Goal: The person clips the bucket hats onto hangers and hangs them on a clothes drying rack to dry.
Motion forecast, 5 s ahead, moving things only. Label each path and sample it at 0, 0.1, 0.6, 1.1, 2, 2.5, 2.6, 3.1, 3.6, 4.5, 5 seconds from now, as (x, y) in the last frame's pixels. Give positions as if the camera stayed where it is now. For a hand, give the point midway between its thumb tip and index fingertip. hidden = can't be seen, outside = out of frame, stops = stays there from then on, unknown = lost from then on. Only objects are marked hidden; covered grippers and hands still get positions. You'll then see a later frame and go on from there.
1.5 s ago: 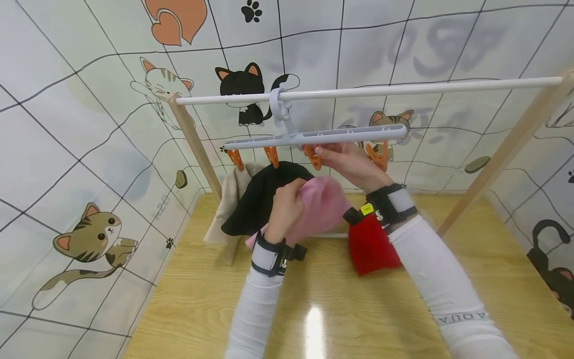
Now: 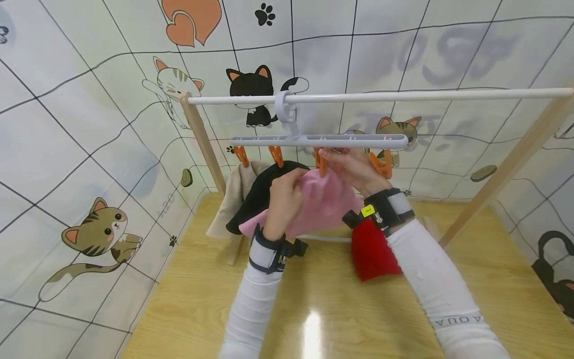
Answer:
red bucket hat: (376, 250) (376, 250) (376, 250) (376, 250) (376, 250) (376, 250) (376, 250) (376, 250) (401, 228) (384, 235) (382, 236)
left hand: (307, 178) (306, 178) (306, 180) (306, 178) (310, 177) (368, 198) (387, 212) (428, 263) (428, 266) (409, 281) (403, 277)
right hand: (323, 147) (322, 147) (322, 147) (371, 138) (382, 152) (374, 158) (373, 159) (374, 162) stops

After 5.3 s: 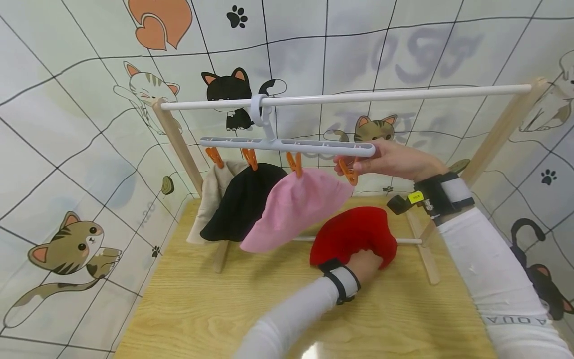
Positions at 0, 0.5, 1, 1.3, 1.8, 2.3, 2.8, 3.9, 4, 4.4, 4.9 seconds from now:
red bucket hat: (355, 235) (352, 230) (364, 223) (362, 218) (351, 210) (345, 205) (340, 201) (342, 206) (345, 207) (346, 201) (355, 201)
left hand: (380, 270) (375, 253) (360, 224) (353, 208) (350, 189) (343, 183) (340, 182) (347, 177) (348, 180) (348, 188) (338, 209)
right hand: (350, 165) (350, 164) (349, 162) (349, 161) (349, 159) (347, 158) (345, 158) (351, 157) (352, 156) (354, 147) (366, 144)

